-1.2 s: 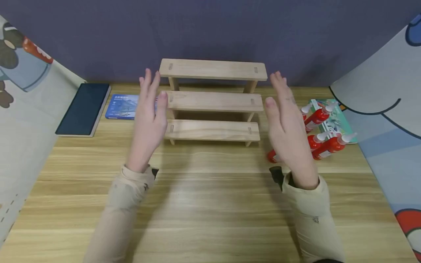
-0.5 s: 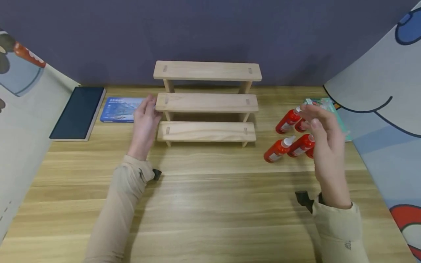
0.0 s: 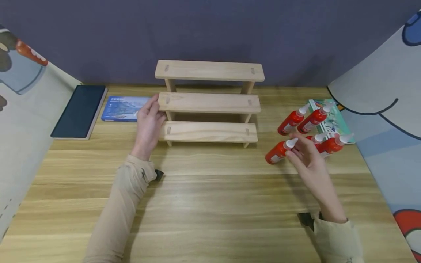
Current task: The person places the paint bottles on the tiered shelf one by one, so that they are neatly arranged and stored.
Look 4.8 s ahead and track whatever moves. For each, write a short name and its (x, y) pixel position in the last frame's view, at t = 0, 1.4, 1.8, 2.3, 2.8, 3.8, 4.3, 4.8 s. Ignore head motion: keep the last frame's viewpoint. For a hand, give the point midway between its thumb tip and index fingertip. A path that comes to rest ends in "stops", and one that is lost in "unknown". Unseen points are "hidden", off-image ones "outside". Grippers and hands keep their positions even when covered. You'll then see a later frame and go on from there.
red paint bottle with white nozzle: (280, 151) (279, 152) (277, 151) (280, 136) (278, 120) (262, 91) (258, 91) (257, 91)
right hand: (293, 144) (283, 151) (284, 149) (287, 133) (284, 115) (267, 82) (263, 82) (261, 82)

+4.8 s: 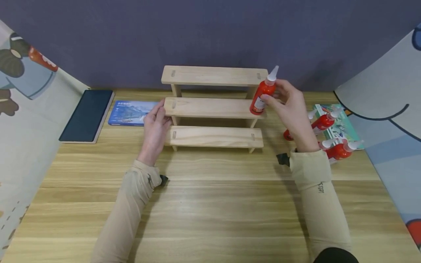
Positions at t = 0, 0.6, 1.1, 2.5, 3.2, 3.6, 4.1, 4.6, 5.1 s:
right hand: (267, 87) (278, 86) (303, 91) (329, 136) (318, 145) stops

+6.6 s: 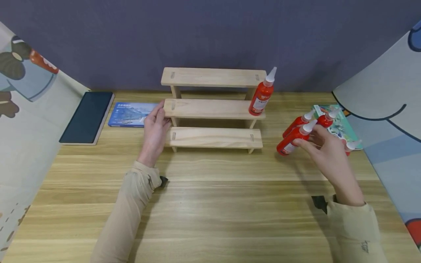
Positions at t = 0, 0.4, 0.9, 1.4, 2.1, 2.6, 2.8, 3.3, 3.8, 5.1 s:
red paint bottle with white nozzle: (293, 140) (283, 135) (272, 130) (263, 125) (253, 118) (244, 110) (239, 106) (228, 99) (218, 95) (216, 97)
right hand: (301, 133) (289, 129) (278, 121) (269, 116) (258, 108) (248, 100) (242, 96) (229, 88) (218, 83) (233, 83)

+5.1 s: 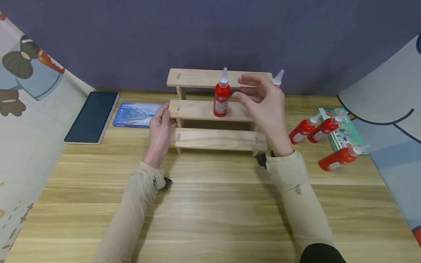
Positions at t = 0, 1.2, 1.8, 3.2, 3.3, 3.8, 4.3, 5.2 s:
right hand: (239, 85) (321, 106) (335, 111) (366, 140) (366, 141) (354, 151) (351, 154) (349, 154)

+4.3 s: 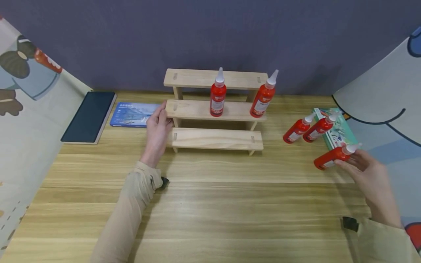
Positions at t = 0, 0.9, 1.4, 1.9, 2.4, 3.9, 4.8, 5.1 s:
red paint bottle with white nozzle: (332, 157) (332, 156) (330, 155) (326, 152) (319, 150) (283, 137) (260, 134) (252, 132)
right hand: (345, 153) (343, 153) (343, 151) (339, 149) (333, 145) (292, 134) (269, 127) (261, 126)

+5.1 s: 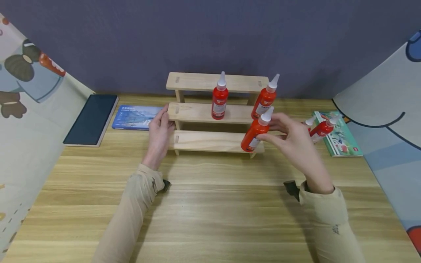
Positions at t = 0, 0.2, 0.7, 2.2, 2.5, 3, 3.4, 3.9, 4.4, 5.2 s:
red paint bottle with white nozzle: (255, 134) (250, 133) (238, 131) (211, 124) (204, 120) (190, 114) (182, 107) (179, 100) stops
right hand: (262, 128) (256, 127) (244, 126) (214, 117) (205, 113) (189, 105) (181, 98) (177, 90) (176, 90) (194, 89)

